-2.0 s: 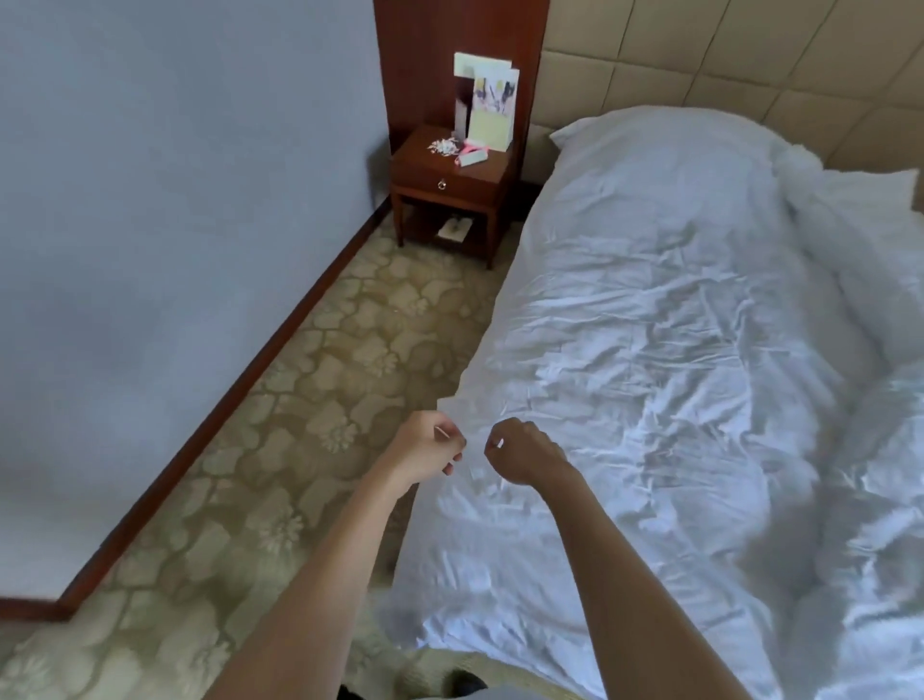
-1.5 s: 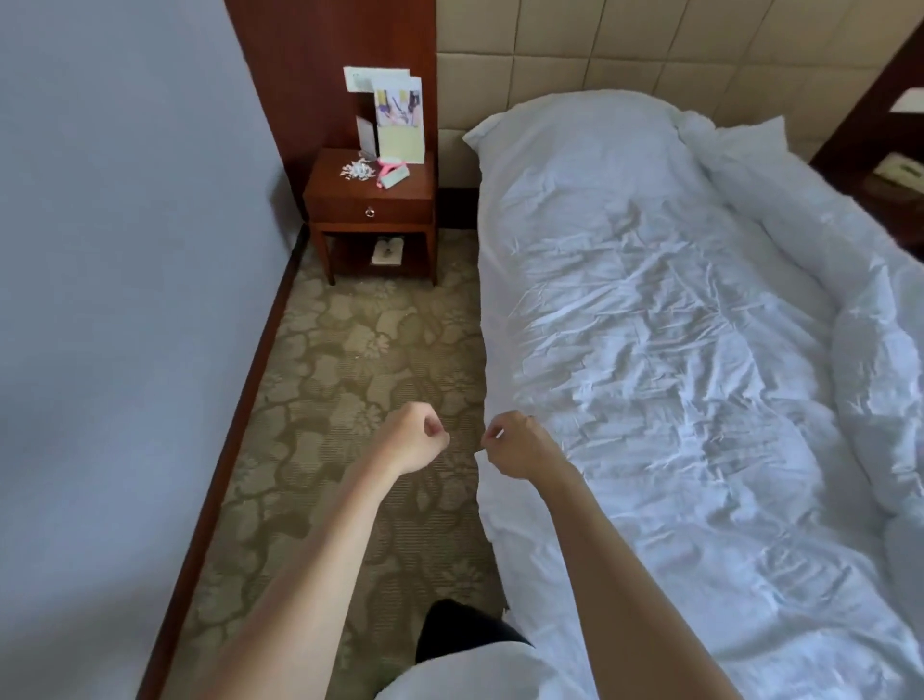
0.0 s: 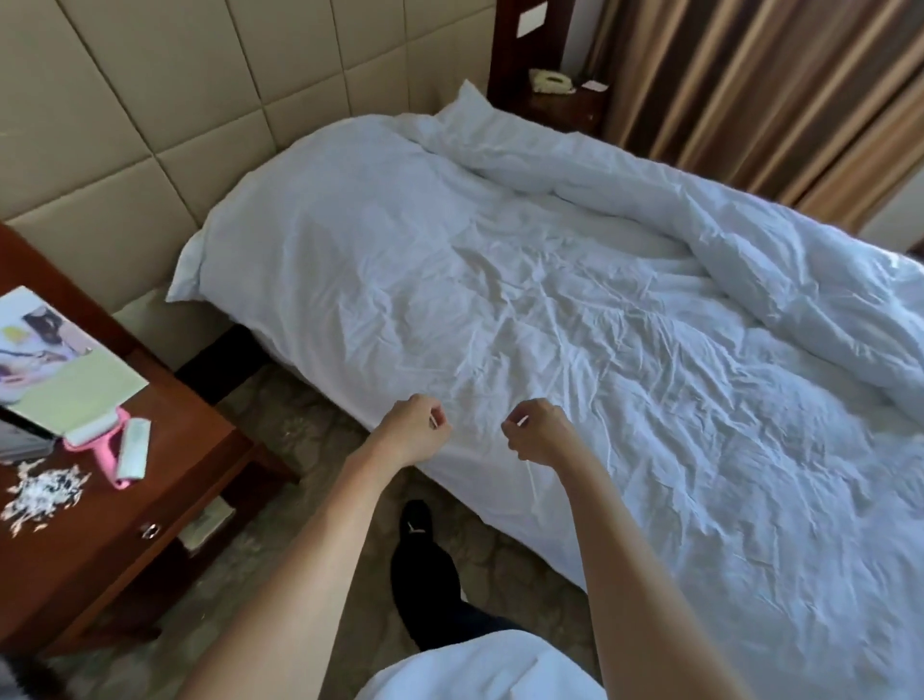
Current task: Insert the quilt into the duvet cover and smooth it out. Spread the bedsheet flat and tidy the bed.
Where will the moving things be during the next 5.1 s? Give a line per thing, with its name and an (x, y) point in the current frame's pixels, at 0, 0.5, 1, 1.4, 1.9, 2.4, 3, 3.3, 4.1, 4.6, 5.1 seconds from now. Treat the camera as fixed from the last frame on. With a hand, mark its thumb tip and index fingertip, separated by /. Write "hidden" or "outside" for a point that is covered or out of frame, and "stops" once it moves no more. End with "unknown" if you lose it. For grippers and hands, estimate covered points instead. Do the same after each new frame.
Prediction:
white duvet: (614, 325) (614, 325) (614, 325) (614, 325) (614, 325) (491, 170) (460, 153) (454, 180) (382, 134) (379, 114) (449, 122)
left hand: (447, 423)/(443, 431) (349, 244)/(346, 252) (384, 167)/(381, 175) (376, 130)/(374, 136) (418, 137)/(426, 131) (429, 142)/(434, 141) (344, 138)/(357, 130) (300, 166)/(283, 184) (276, 175)/(281, 188) (319, 74)/(324, 89) (359, 95)/(357, 116)
right hand: (507, 423)/(505, 430) (389, 246)/(390, 254) (427, 190)/(427, 198) (414, 138)/(411, 142) (454, 156)/(470, 139) (481, 165)/(489, 169) (404, 168)/(409, 166) (362, 161)/(362, 167) (313, 124)/(315, 143) (276, 130)/(321, 137) (386, 98)/(379, 116)

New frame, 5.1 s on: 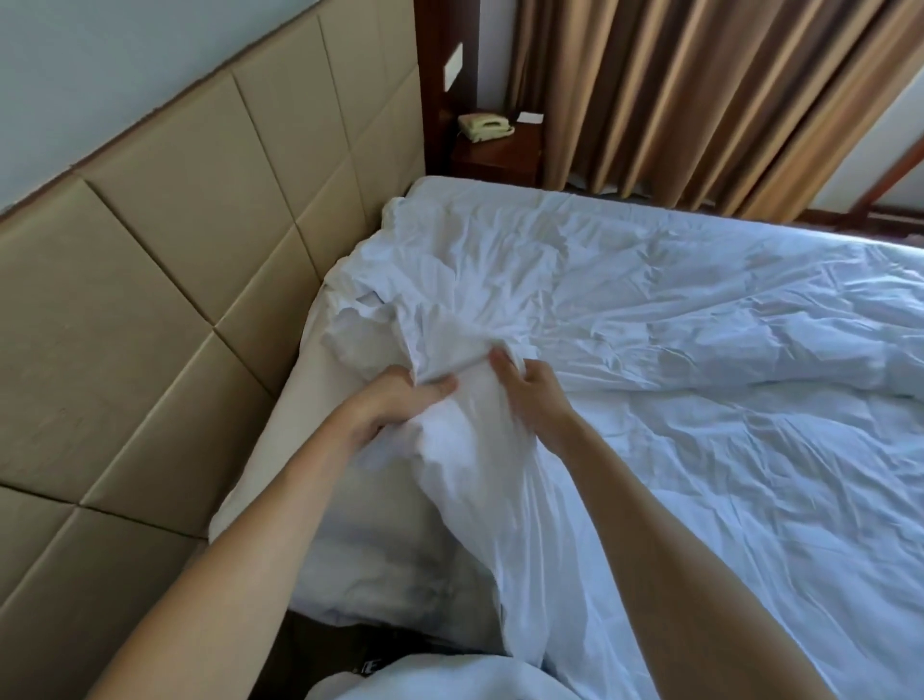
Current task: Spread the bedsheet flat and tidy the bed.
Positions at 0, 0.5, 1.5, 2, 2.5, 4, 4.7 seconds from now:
white duvet: (650, 397) (690, 408) (579, 329) (516, 264) (529, 291) (681, 350) (681, 350)
left hand: (465, 375)/(446, 385) (419, 195)/(434, 213) (405, 173)/(406, 161) (403, 21)/(401, 17) (419, 83)/(433, 43) (595, 571)/(588, 566) outside
right hand: (492, 351)/(494, 386) (500, 395)/(515, 394) (519, 164)/(527, 176) (536, 48)/(536, 54) (553, 108)/(547, 101) (706, 537)/(700, 542) outside

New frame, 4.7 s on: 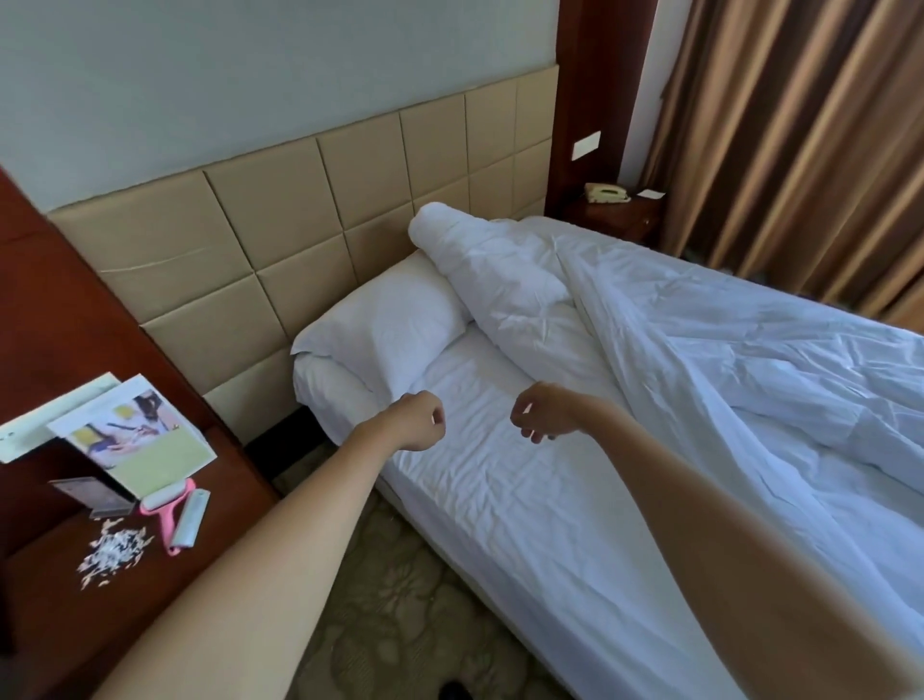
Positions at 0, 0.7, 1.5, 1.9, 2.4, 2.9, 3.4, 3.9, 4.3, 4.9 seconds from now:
white duvet: (679, 361) (679, 361) (679, 361) (679, 361) (679, 361) (679, 361) (679, 361) outside outside outside
left hand: (441, 423)/(439, 431) (700, 650)/(685, 644) outside outside unknown
right hand: (516, 419)/(516, 426) (807, 657)/(790, 657) outside outside outside outside outside outside outside outside

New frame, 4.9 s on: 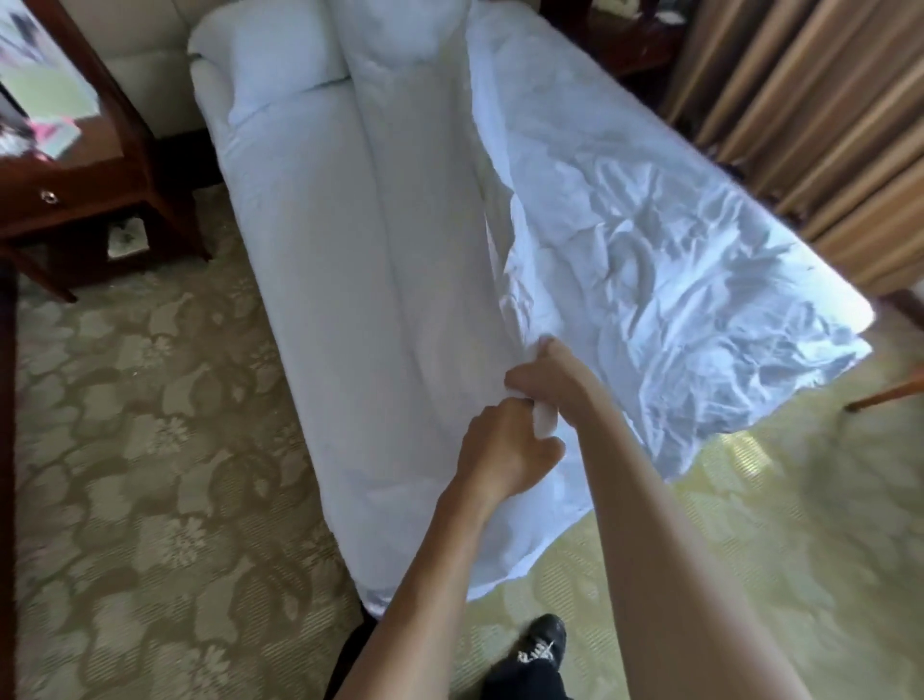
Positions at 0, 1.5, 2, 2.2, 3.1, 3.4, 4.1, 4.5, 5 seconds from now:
white duvet: (563, 274) (691, 194) (781, 190) (408, 266) stops
left hand: (554, 439)/(548, 434) outside outside outside outside outside outside outside outside
right hand: (519, 380)/(526, 367) outside outside outside outside outside outside outside outside

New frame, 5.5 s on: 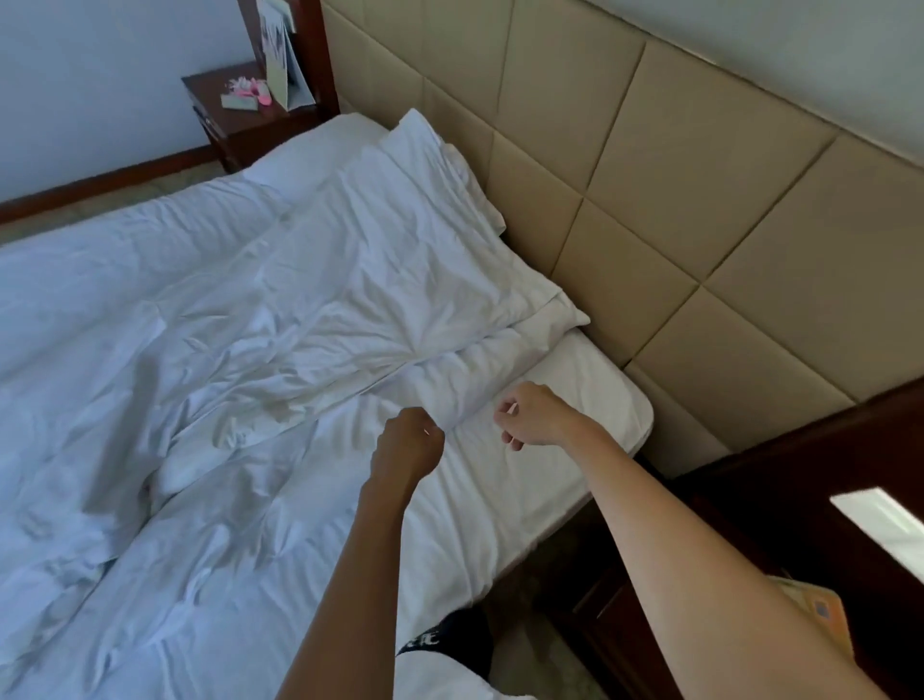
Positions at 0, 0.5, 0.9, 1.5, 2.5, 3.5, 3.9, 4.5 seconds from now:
white duvet: (217, 382) (217, 382) (217, 382) (316, 360) (287, 386) (128, 490) (111, 501) (9, 531)
left hand: (437, 430)/(439, 437) (438, 348)/(439, 355) (447, 360)/(426, 327) (475, 351)/(475, 339) (456, 375)/(456, 375) (60, 532)/(69, 548) (67, 605)/(71, 616) outside/(6, 628)
right hand: (501, 413)/(502, 424) (486, 339)/(486, 338) (465, 322)/(485, 330) (545, 276)/(561, 268) (506, 267)/(520, 258) (186, 514)/(143, 533) (175, 544)/(155, 561) (121, 475)/(132, 477)

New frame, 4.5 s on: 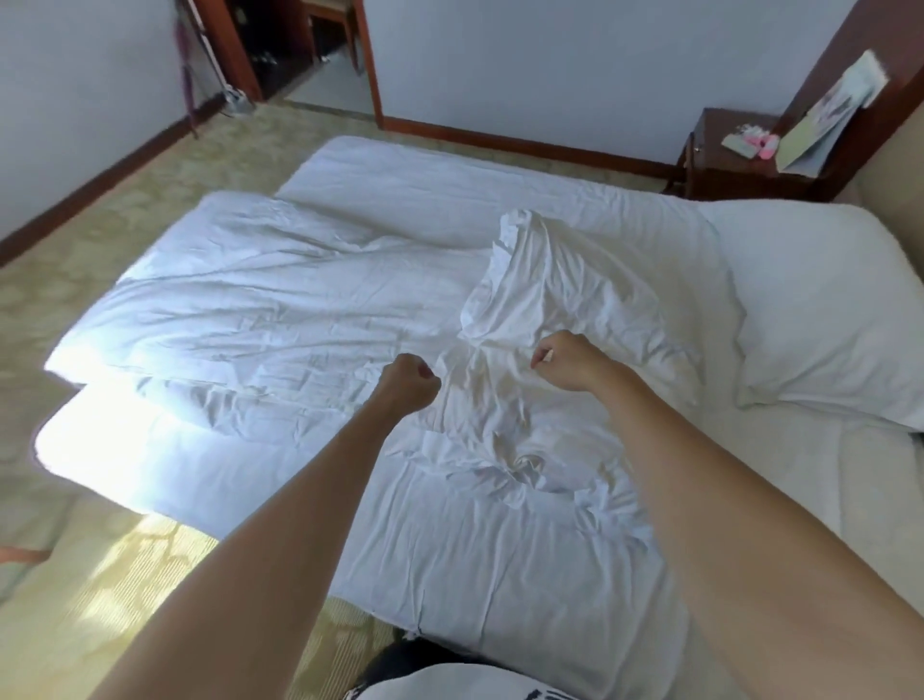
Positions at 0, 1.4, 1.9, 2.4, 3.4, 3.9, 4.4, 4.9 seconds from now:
white duvet: (397, 339) (397, 339) (397, 339) (183, 262) (156, 255) (261, 278) (378, 303) (370, 294)
left hand: (429, 382)/(431, 389) (20, 394)/(31, 394) outside/(0, 359) (54, 341)/(57, 361) (98, 258)/(103, 266) unknown
right hand: (534, 363)/(532, 368) (105, 318)/(109, 327) (84, 305)/(91, 303) (96, 326)/(119, 307) (60, 318)/(136, 286) unknown

